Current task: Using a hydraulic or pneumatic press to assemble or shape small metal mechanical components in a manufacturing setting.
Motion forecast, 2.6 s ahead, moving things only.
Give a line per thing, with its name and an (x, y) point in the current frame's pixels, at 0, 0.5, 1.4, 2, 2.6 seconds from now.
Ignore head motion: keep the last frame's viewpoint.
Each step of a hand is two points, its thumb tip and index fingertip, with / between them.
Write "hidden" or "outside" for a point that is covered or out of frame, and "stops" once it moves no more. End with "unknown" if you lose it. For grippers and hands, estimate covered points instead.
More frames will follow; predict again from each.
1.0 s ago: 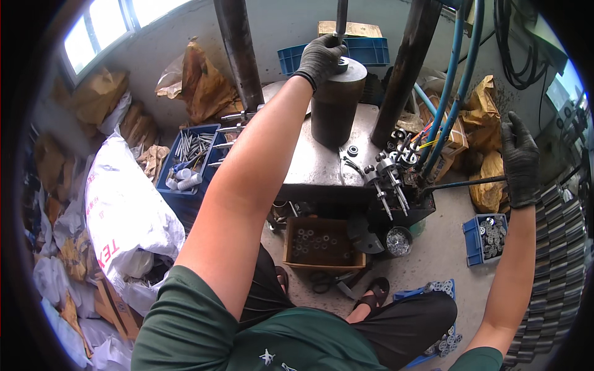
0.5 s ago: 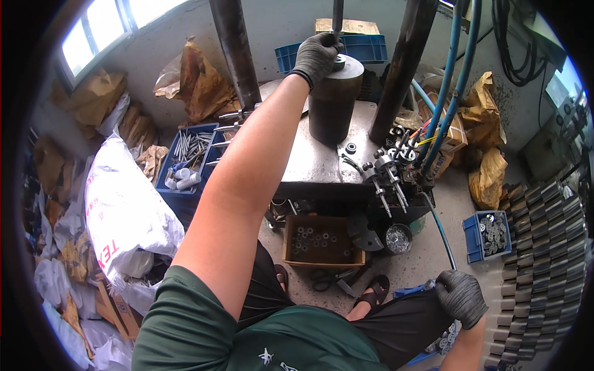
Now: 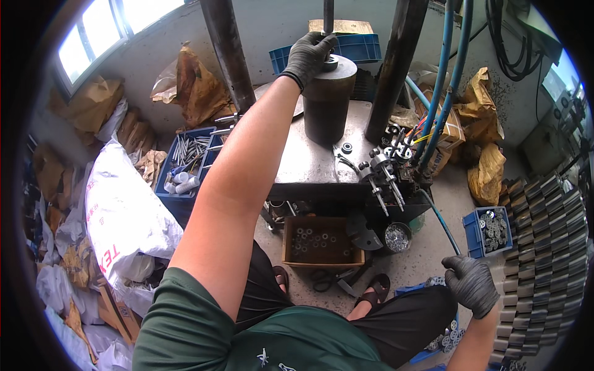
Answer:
long metal press control lever: (445, 228) (444, 231) (445, 220) (446, 226) (465, 169)
right hand: (451, 270)/(449, 259) (442, 278)/(443, 271) (458, 260)/(454, 248) (454, 269)/(450, 260) (485, 103)/(492, 107)

